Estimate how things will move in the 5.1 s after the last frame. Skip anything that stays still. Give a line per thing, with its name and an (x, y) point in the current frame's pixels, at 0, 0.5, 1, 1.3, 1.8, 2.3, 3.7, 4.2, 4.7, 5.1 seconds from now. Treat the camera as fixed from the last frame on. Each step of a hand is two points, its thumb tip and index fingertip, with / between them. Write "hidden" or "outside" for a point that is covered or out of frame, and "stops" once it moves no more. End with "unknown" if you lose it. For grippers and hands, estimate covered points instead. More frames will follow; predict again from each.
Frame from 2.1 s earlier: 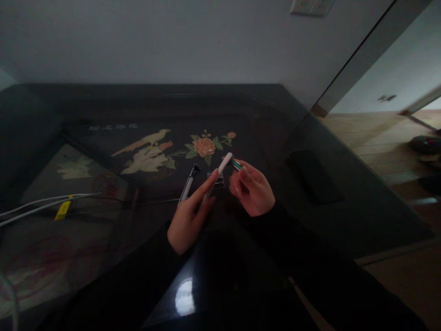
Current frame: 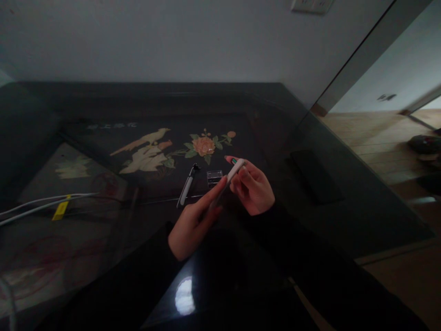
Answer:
white toothbrush: (227, 181) (216, 176) (223, 178) (227, 182) (225, 180) (224, 178) (227, 181) (224, 179) (221, 177) (228, 182)
left hand: (220, 207)/(224, 178) (212, 199)/(216, 171) (218, 205)/(222, 176) (220, 207)/(224, 177) unknown

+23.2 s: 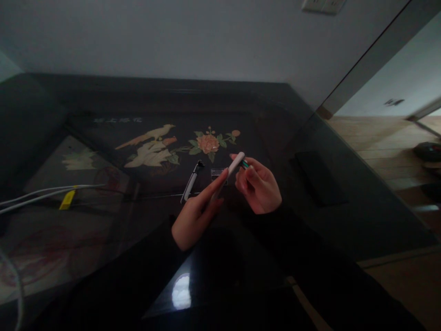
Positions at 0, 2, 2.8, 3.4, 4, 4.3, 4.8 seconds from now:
white toothbrush: hidden hidden (218, 172) (212, 171) (206, 172) stops
razor blade cartridge with green strip: (245, 165) (244, 163) (244, 159) (216, 184) stops
right hand: (246, 165)/(235, 161) (245, 167)/(235, 161) (247, 160)/(234, 157) (213, 187)/(209, 186) (212, 184)/(214, 192) (214, 183)/(220, 190) (215, 184)/(223, 189)

